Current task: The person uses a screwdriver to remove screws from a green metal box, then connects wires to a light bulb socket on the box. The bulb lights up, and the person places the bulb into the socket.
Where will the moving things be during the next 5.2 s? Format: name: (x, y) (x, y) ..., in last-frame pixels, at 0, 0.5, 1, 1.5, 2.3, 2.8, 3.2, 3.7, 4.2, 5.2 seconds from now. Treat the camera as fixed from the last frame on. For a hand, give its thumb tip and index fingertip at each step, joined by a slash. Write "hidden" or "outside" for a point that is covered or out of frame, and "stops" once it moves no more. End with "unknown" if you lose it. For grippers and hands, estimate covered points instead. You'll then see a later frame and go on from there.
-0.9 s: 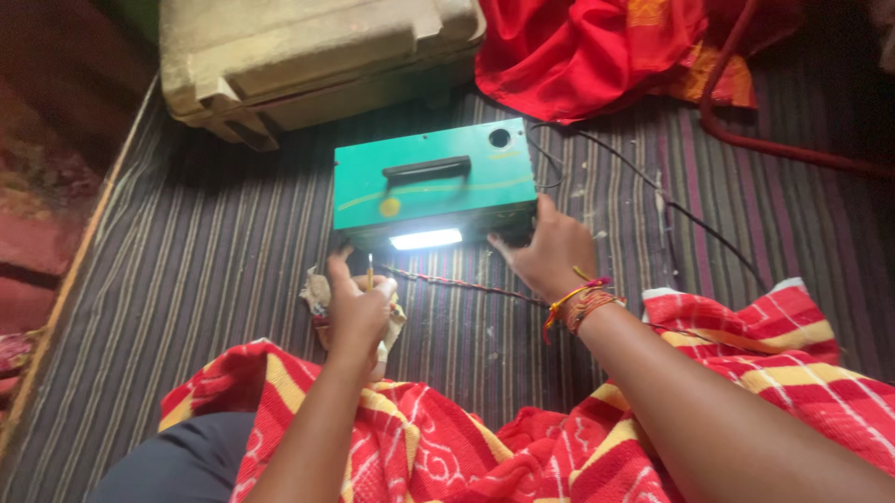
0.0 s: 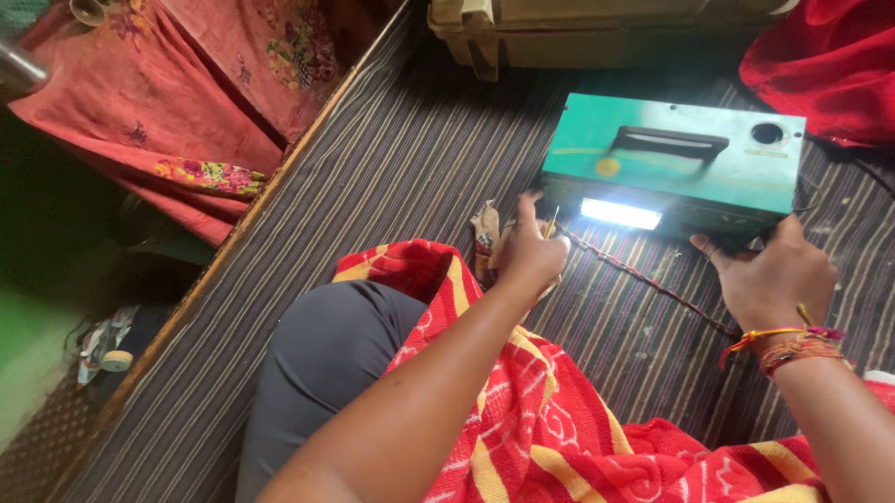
green metal box with handle: (668, 165) (664, 167) (677, 183) (696, 195) stops
white light bulb: hidden hidden hidden hidden (547, 288) (803, 143) (809, 142) (838, 146) (833, 157) (835, 147)
amber-handled screwdriver: (552, 225) (529, 212) (539, 219) (558, 236) (604, 300) stops
patterned cloth rag: (489, 245) (489, 245) (489, 245) (489, 245) (532, 244) (761, 271) stops
left hand: (556, 239)/(535, 195) (535, 225)/(537, 178) (550, 237)/(560, 200) (566, 253)/(558, 242) (545, 295)/(529, 277) (845, 160)/(853, 105) (855, 165)/(851, 121) (876, 168)/(851, 135) (854, 179)/(830, 147) (851, 185)/(889, 111)
right hand: (697, 239)/(761, 243) (694, 235)/(763, 242) (725, 251)/(768, 250) (719, 326)/(807, 293) (828, 249)/(865, 216) (791, 229)/(836, 211) (785, 232)/(831, 214) (788, 233)/(832, 214) (801, 230)/(835, 209) (796, 227)/(833, 208)

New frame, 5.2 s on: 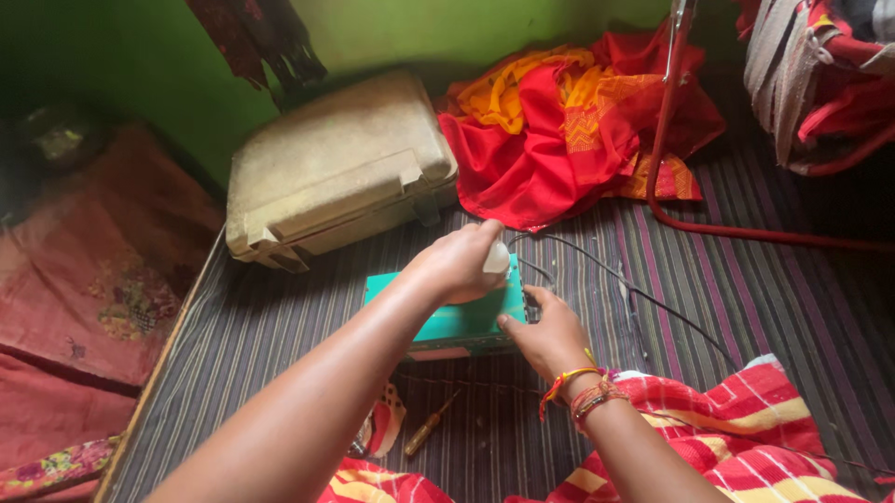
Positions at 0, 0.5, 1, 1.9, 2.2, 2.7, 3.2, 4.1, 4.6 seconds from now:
amber-handled screwdriver: (429, 425) (429, 425) (429, 425) (429, 425) (429, 425) (462, 430) (499, 436) (463, 438) hidden
patterned cloth rag: (382, 423) (382, 423) (382, 423) (382, 423) (382, 423) (382, 423) (382, 423) (345, 437) (425, 474)
left hand: (502, 288)/(499, 235) (464, 303)/(444, 306) (477, 303)/(447, 307) (454, 322)/(448, 291) (472, 361)/(443, 294) (447, 409)/(428, 374) (493, 448)/(482, 439) (386, 426)/(384, 403) (476, 453)/(456, 428)
right hand: (502, 320)/(526, 291) (506, 322)/(532, 291) (517, 314)/(527, 294) (499, 327)/(518, 292) (499, 328)/(516, 292) (553, 282)/(554, 284) (570, 295)/(575, 299) (474, 428)/(472, 395) (480, 418)/(478, 401)

